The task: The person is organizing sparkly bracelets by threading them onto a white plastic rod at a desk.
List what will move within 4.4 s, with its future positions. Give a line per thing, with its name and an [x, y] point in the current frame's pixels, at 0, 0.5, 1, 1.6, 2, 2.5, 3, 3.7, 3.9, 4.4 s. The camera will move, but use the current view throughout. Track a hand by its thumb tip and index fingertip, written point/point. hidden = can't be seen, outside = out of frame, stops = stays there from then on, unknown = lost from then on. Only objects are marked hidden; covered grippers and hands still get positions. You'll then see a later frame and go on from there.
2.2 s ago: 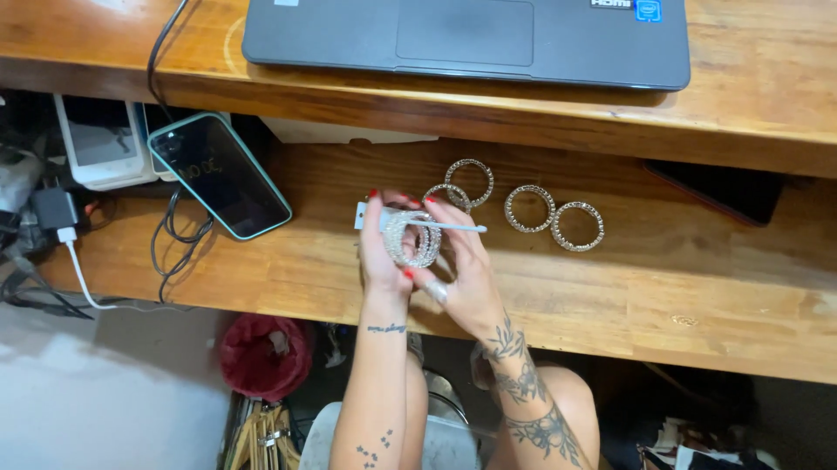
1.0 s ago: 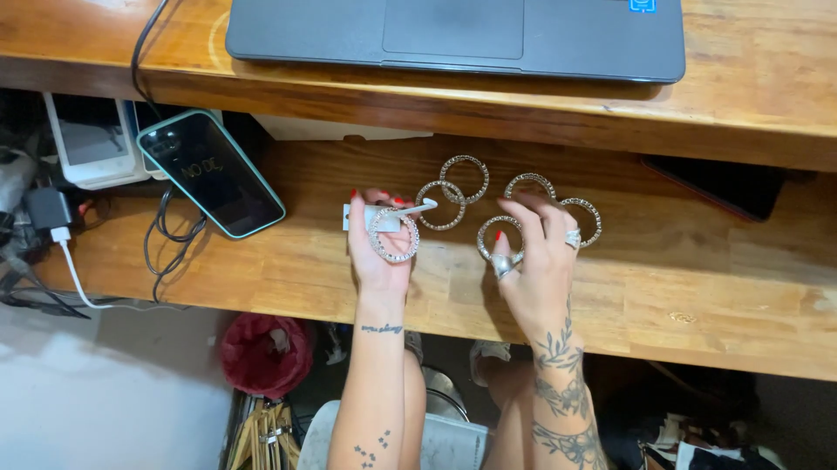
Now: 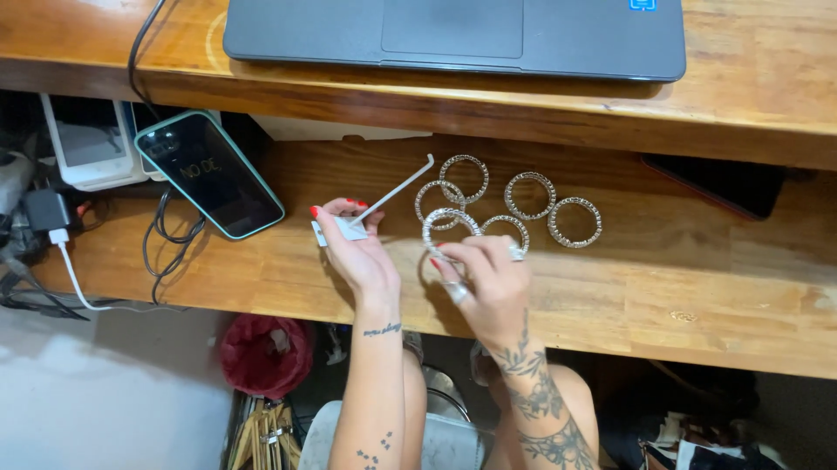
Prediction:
white plastic rod: [377, 205] [375, 208] [371, 207] [429, 211] [398, 204] [404, 204] [410, 206] [404, 204] [436, 219] [432, 218]
sparkly bracelet: [463, 179] [463, 179] [463, 179] [463, 179] [463, 179] [478, 180] [437, 247] [486, 213] [567, 210] [419, 230]
sparkly bracelet: [439, 204] [439, 204] [433, 215] [436, 209] [389, 231] [383, 230] [391, 226] [388, 227] [407, 231] [405, 231]
sparkly bracelet: [504, 238] [504, 238] [504, 238] [504, 238] [504, 238] [504, 238] [504, 238] [504, 238] [504, 238] [477, 234]
sparkly bracelet: [451, 234] [466, 228] [477, 230] [493, 232] [505, 234] stops
left hand: [310, 212]/[346, 207] [311, 208]/[349, 209] [309, 210]/[344, 208] [366, 190]/[403, 177] [335, 201]/[369, 193] [334, 198]/[369, 191] [341, 193]/[382, 180] [336, 198]/[374, 188] [368, 190]/[406, 180] [361, 195]/[404, 184]
right hand: [438, 261]/[443, 251] [413, 242]/[415, 203] [421, 232]/[414, 215] [451, 231]/[455, 223] [442, 218]/[442, 186] [475, 207]/[484, 203] [510, 204]/[497, 192] [461, 225]/[488, 207] [538, 223]/[606, 216] [478, 247]/[504, 242]

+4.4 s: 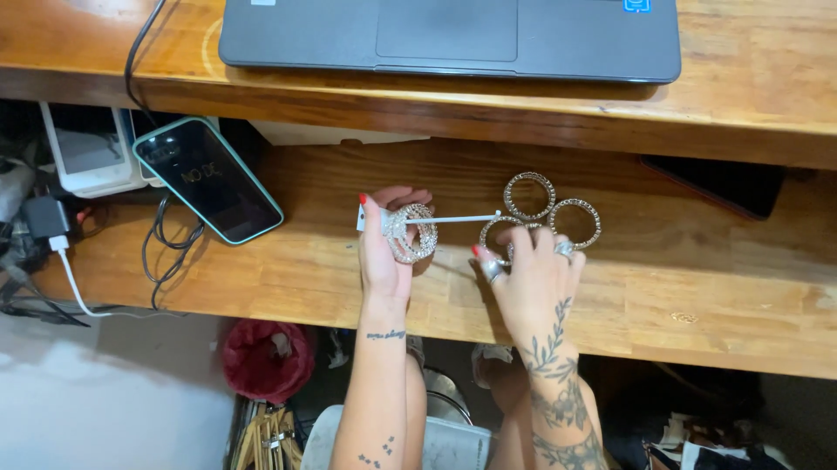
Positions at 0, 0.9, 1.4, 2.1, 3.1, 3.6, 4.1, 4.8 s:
white plastic rod: [432, 221] [437, 221] [434, 216] [433, 218] [443, 217] [444, 216] [454, 218] [467, 230]
sparkly bracelet: [404, 234] [402, 234] [397, 234] [398, 236] [405, 236] [406, 238] [411, 237] [421, 241]
sparkly bracelet: [574, 223] [574, 223] [574, 223] [578, 222] [459, 232] [470, 247] [572, 218] [489, 241]
sparkly bracelet: [482, 241] [432, 231] [425, 230] [416, 229] [420, 230] [422, 228] [416, 224] [436, 230]
sparkly bracelet: [504, 240] [504, 240] [512, 211] [436, 229] [437, 228] [444, 221] [448, 223] [458, 233]
left hand: [360, 198]/[403, 187] [366, 195]/[410, 185] [358, 199]/[401, 190] [361, 199]/[403, 192] [374, 195]/[416, 191] [379, 195]/[417, 190] [382, 192]/[427, 192] [400, 192]/[442, 195]
right hand: [478, 249]/[504, 244] [530, 230]/[524, 223] [518, 233]/[523, 228] [543, 242]/[559, 219] [456, 251]/[488, 211] [446, 253]/[491, 194] [555, 225]/[585, 215] [478, 256]/[459, 259]

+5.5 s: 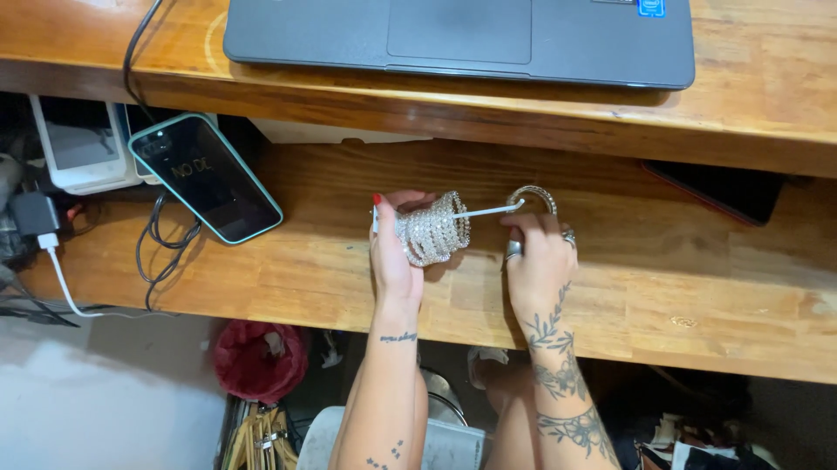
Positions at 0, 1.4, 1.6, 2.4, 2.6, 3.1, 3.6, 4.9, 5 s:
white plastic rod: [455, 215] [470, 225] [467, 225] [454, 222] [449, 221] [434, 217] [437, 220] [405, 226] [409, 230]
sparkly bracelet: [418, 236] [429, 239] [427, 239] [415, 239] [415, 239] [407, 238] [407, 238] [397, 240] [397, 240]
sparkly bracelet: [408, 240] [420, 242] [418, 242] [407, 241] [406, 240] [399, 239] [399, 240] [385, 239] [387, 239]
sparkly bracelet: [532, 209] [547, 224] [583, 231] stops
sparkly bracelet: [454, 221] [464, 228] [463, 228] [463, 221] [527, 214] [524, 200] stops
sparkly bracelet: [430, 232] [442, 236] [440, 236] [428, 238] [428, 237] [420, 237] [424, 238] [475, 244] [487, 253]
sparkly bracelet: [442, 227] [452, 232] [450, 233] [440, 233] [444, 231] [433, 232] [530, 214] [424, 199] [424, 199]
left hand: [375, 197]/[418, 194] [391, 198]/[435, 198] [388, 200]/[432, 198] [375, 199]/[416, 196] [374, 201]/[415, 197] [359, 203]/[401, 199] [365, 202]/[404, 199] [332, 209]/[371, 209] [336, 205]/[374, 207]
right hand: [518, 231]/[505, 223] [560, 218]/[592, 204] [593, 220]/[628, 210] [457, 249]/[462, 241] [502, 236]/[503, 227] [461, 242]/[463, 225] [502, 238]/[511, 236] [482, 278]/[482, 258] [489, 290]/[493, 269]

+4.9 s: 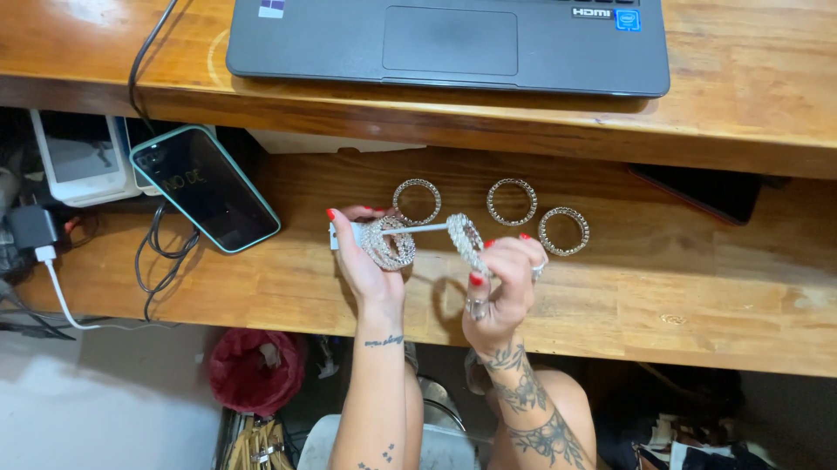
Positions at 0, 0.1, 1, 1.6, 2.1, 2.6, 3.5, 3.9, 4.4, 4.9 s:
white plastic rod: [399, 230] [403, 233] [399, 219] [402, 222] [384, 217] [451, 228] [443, 233] [443, 232] [432, 220] [450, 227]
sparkly bracelet: [391, 244] [392, 243] [412, 244] [528, 251] [503, 243] stops
sparkly bracelet: [379, 243] [381, 242] [391, 247] [396, 246] [388, 246] [461, 228] [574, 216] [562, 215] [498, 221] [481, 225]
sparkly bracelet: [467, 244] [478, 253] [438, 249] stops
left hand: [328, 214]/[365, 213] [331, 210]/[368, 211] [352, 204]/[378, 209] [349, 211]/[379, 210] [336, 212]/[367, 210] [373, 208]/[419, 200] [383, 204]/[409, 207] [383, 205]/[410, 207] [373, 205]/[407, 199] [393, 206]/[417, 199]
right hand: [473, 276]/[473, 258] [480, 288]/[484, 267] [420, 272]/[424, 245] [499, 283]/[509, 271] [460, 252]/[471, 236] [451, 263]/[460, 255] [548, 222]/[569, 218] [560, 224]/[572, 218] [490, 252]/[503, 242] [494, 248]/[503, 239]

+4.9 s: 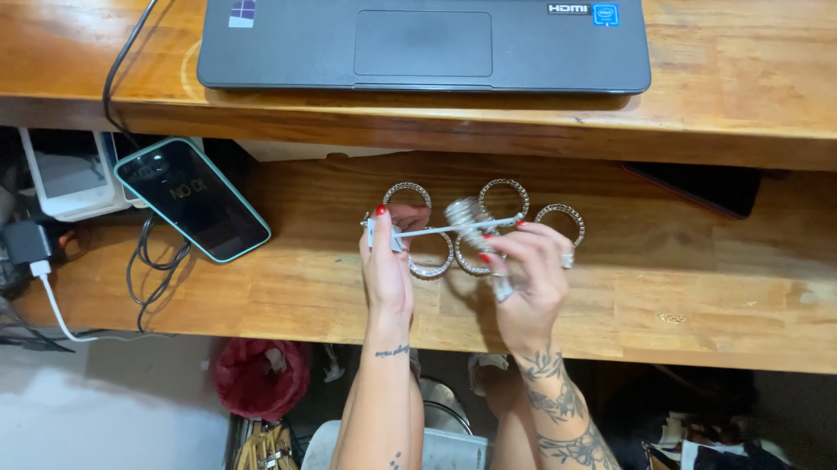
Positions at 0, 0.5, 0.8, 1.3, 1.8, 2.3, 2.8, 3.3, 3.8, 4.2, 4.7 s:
sparkly bracelet: [479, 249] [479, 249] [479, 249] [479, 249] [479, 249] [479, 249] [479, 249] [535, 235] [417, 230] stops
sparkly bracelet: [469, 227] [405, 240] [407, 241] [400, 247] [399, 243] [397, 244] stops
sparkly bracelet: [558, 227] [563, 226] [585, 208] [412, 245] [411, 242] [412, 243] [408, 242] [406, 243] stops
sparkly bracelet: [504, 202] [504, 202] [504, 202] [504, 202] [520, 213] [535, 212] [423, 236] [421, 238] stops
sparkly bracelet: [429, 253] [429, 253] [429, 253] [429, 253] [429, 253] [429, 253] [429, 253] [429, 253] [429, 253] [436, 253] [554, 214]
left hand: [382, 210]/[406, 203] [360, 209]/[394, 203] [378, 210]/[410, 209] [364, 206]/[401, 203] [359, 211]/[402, 211] [362, 212]/[405, 212] [359, 213]/[403, 214] stops
right hand: [483, 250]/[491, 240] [543, 242]/[556, 221] [568, 229]/[586, 223] [521, 226]/[532, 202] [525, 227]/[538, 208] [563, 236]/[553, 197] [500, 245]/[519, 225] [579, 222]/[588, 215] [508, 226]/[509, 215] [451, 253]/[464, 252] [573, 212]/[579, 209]

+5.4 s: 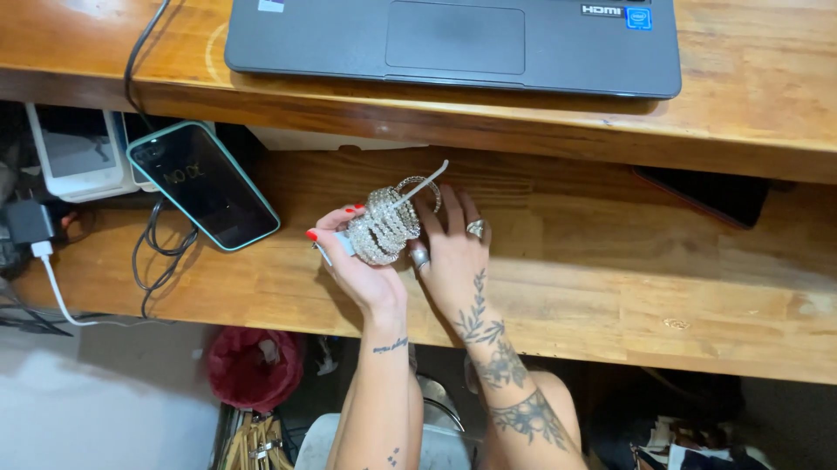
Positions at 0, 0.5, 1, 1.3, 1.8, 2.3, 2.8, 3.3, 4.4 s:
white plastic rod: [391, 209] [399, 210] [419, 212] [427, 216] [425, 215] [447, 217] [430, 215] [436, 219] [425, 220]
sparkly bracelet: [386, 225] [391, 225] [414, 224] [416, 227] [413, 228] [428, 229] [429, 224] [440, 230] [457, 197]
sparkly bracelet: [365, 244] [370, 240] [386, 238] [391, 238] [390, 236] [406, 236] [398, 237] [403, 239] [392, 236]
sparkly bracelet: [373, 238] [377, 236] [396, 234] [400, 235] [398, 233] [413, 235] [408, 234] [413, 236] [404, 235]
sparkly bracelet: [379, 231] [384, 230] [405, 229] [408, 232] [405, 231] [421, 232] stops
sparkly bracelet: [396, 214] [402, 216] [424, 220] [427, 222] [427, 221] [443, 223] [559, 200] [524, 211] [524, 211]
sparkly bracelet: [418, 198] [556, 184] [439, 214] [443, 212] [577, 199] [583, 217] stops
left hand: [307, 234]/[349, 221] [314, 220]/[358, 213] [335, 214]/[378, 209] [349, 210]/[390, 208] [347, 207]/[391, 204] [366, 205]/[410, 205] [352, 207]/[397, 204] [354, 208]/[399, 206] [343, 205]/[388, 205]
right hand: [413, 239]/[417, 203] [544, 211]/[546, 206] [516, 218]/[491, 223] [450, 238]/[449, 228] [568, 215]/[571, 213] [437, 247]/[448, 242] [536, 215]/[544, 209] [429, 255]/[435, 243] [402, 263]/[404, 249]

